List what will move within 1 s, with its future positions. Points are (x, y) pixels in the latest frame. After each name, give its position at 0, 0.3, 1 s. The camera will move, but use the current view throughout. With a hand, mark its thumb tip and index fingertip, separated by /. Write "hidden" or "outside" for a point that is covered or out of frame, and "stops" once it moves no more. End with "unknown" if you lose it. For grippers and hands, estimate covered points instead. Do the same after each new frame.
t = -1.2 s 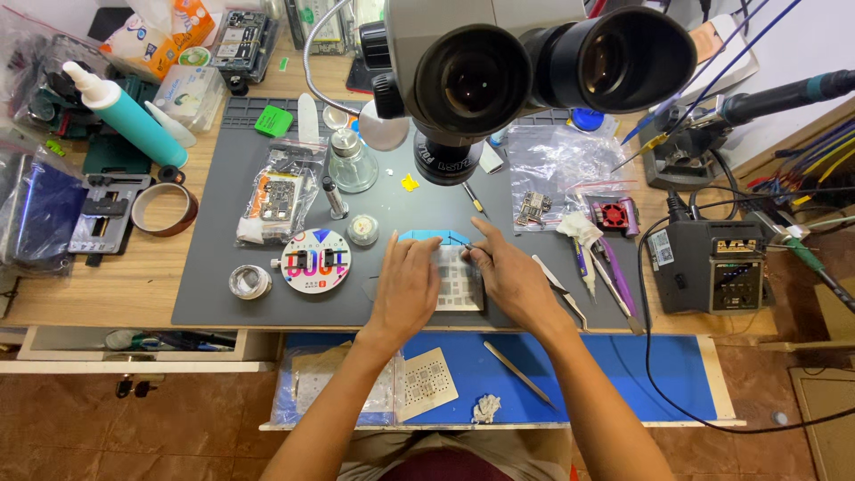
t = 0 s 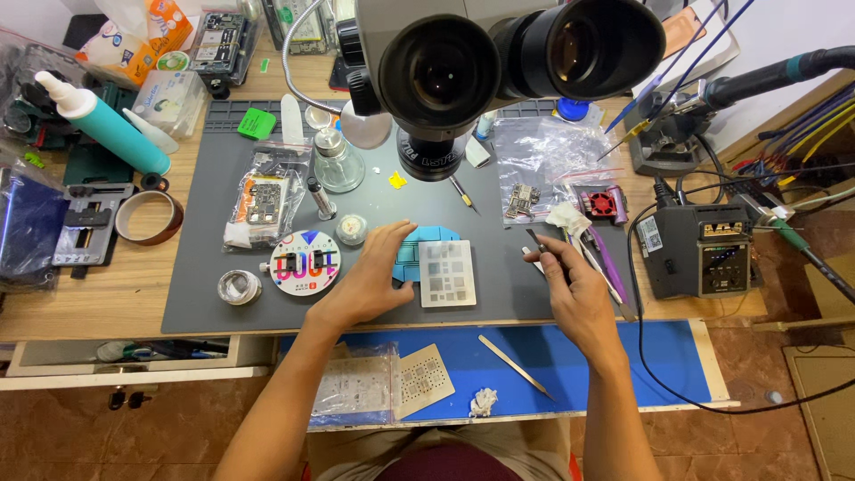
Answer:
round blue work pad: (417, 250) (412, 238) (412, 217)
square silver stencil plate: (446, 274) (443, 257) (441, 238)
thin dark tweezers: (541, 246) (540, 250) (501, 255)
left hand: (407, 288)/(416, 225) (404, 272)/(413, 214) (404, 250)/(409, 189)
right hand: (549, 256)/(535, 240) (547, 262)/(535, 245) (510, 267)/(502, 248)

